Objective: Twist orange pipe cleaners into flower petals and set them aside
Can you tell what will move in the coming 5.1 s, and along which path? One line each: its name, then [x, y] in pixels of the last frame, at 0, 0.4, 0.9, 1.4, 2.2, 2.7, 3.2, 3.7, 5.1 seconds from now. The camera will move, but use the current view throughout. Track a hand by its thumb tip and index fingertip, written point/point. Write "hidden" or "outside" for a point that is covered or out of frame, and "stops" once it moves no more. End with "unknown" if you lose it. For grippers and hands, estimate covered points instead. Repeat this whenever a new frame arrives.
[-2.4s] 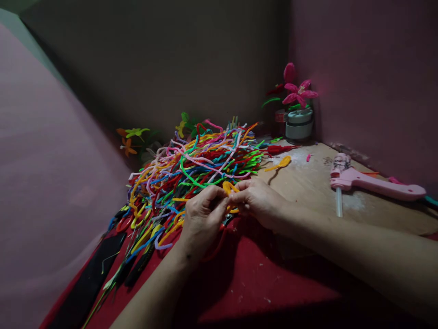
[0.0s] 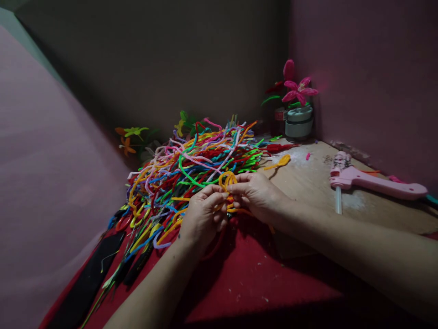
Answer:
left hand: [228, 196]/[223, 194] [230, 198]/[229, 198] [231, 205]/[229, 208] [230, 196]/[230, 194] [233, 198]/[231, 199] [222, 190]/[222, 195] [222, 191]/[221, 196] [228, 197]/[227, 202] [230, 197]/[229, 201]
right hand: [227, 192]/[228, 187] [228, 189]/[231, 187] [232, 186]/[237, 184] [230, 189]/[233, 187] [227, 182]/[232, 188] [226, 192]/[231, 193] [226, 192]/[231, 185] [224, 187]/[233, 182] [224, 193]/[225, 189]

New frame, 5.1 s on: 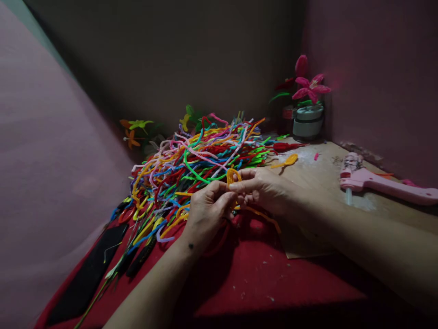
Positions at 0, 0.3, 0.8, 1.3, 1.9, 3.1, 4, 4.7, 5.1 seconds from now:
orange pipe cleaner petal: [233, 179] [238, 187] [237, 188] [236, 192] [235, 188] [232, 188] [230, 185] stops
left hand: [237, 193]/[236, 197] [238, 194]/[242, 197] [237, 195]/[237, 202] [231, 207]/[232, 212] [241, 198]/[238, 200] [236, 201]/[232, 205] [234, 191]/[230, 189] stops
right hand: [231, 189]/[232, 185] [232, 178]/[239, 183] [232, 177]/[238, 184] [231, 179]/[238, 185] [231, 178]/[237, 186] [229, 176]/[237, 185] [234, 194]/[238, 200] [235, 191]/[237, 198] [238, 192]/[237, 197]

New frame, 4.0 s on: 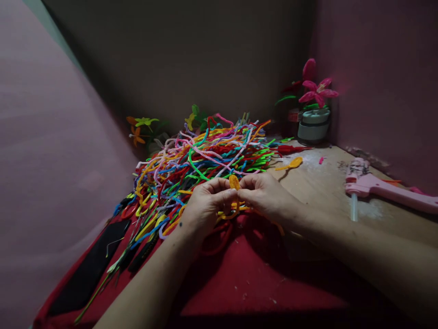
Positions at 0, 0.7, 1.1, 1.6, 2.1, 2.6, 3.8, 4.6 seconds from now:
orange pipe cleaner petal: [235, 185] [232, 185] [233, 184] [222, 184] [223, 190] [225, 191] [231, 196] [228, 189]
left hand: [239, 191]/[235, 189] [240, 187]/[239, 192] [240, 188]/[238, 190] [229, 189]/[227, 186] [230, 196]/[227, 192] [230, 198]/[232, 194] [233, 192]/[230, 198] [234, 195]/[233, 193]
right hand: [239, 194]/[243, 200] [240, 192]/[241, 199] [243, 192]/[241, 197] [232, 196]/[232, 199] [235, 200]/[232, 205] [234, 199]/[234, 208] [233, 200]/[240, 209] [234, 194]/[235, 203]

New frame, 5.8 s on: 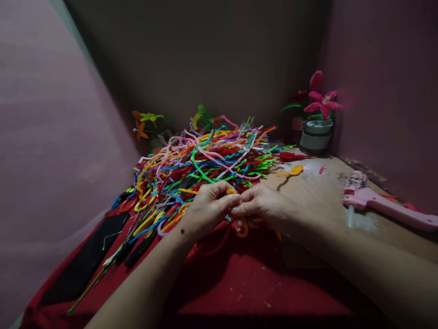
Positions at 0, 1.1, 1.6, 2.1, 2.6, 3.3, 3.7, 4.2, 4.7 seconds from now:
orange pipe cleaner petal: [232, 193] [243, 178] [245, 171] [242, 178] [241, 177] [248, 184] [247, 180] [243, 178] [240, 183]
left hand: [244, 197]/[236, 203] [241, 192]/[235, 204] [241, 187]/[237, 190] [241, 189]/[244, 194] [241, 188]/[241, 187] [239, 193]/[243, 200] [239, 192]/[241, 194] [241, 185]/[243, 193] [242, 190]/[239, 198]
right hand: [231, 212]/[239, 225] [236, 187]/[240, 194] [240, 177]/[242, 189] [243, 174]/[242, 181] [240, 186]/[240, 178] [246, 194]/[244, 183] [243, 194]/[241, 185] [242, 177]/[244, 185] [243, 177]/[242, 177]

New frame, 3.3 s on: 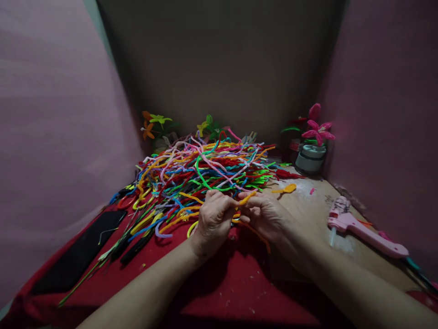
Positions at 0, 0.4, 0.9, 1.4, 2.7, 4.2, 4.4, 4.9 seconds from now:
orange pipe cleaner petal: [246, 198] [246, 195] [243, 192] [240, 197] [245, 191] [232, 197] [232, 200] [231, 210]
right hand: [244, 207]/[243, 197] [241, 207]/[241, 198] [242, 192]/[243, 199] [244, 192]/[242, 191] [239, 197]/[240, 203] [229, 209]/[238, 220] [230, 212]/[237, 221] [228, 213]/[235, 225]

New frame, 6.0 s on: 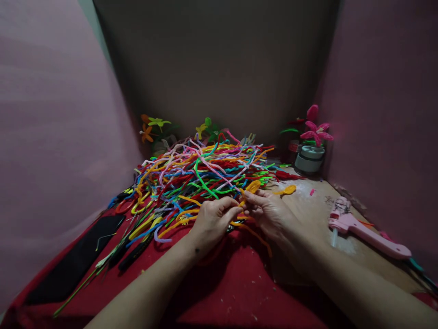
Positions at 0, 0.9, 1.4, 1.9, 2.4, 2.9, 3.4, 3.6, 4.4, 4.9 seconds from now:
orange pipe cleaner petal: [252, 188] [257, 191] [261, 189] [258, 190] [245, 195] [244, 196] [246, 194] stops
left hand: [243, 208]/[244, 212] [239, 213]/[240, 221] [244, 209]/[241, 224] [242, 205]/[243, 204] [237, 203]/[237, 204] [234, 204]/[235, 207] [239, 201]/[239, 206] [242, 204]/[242, 211] [241, 203]/[241, 211] [243, 208]/[243, 215]
right hand: [244, 194]/[247, 196] [244, 194]/[250, 203] [249, 189]/[256, 199] [246, 192]/[251, 199] [242, 202]/[241, 206] [240, 206]/[246, 210] [241, 200]/[246, 205] [239, 202]/[239, 203] [242, 201]/[245, 204] [242, 202]/[245, 206]

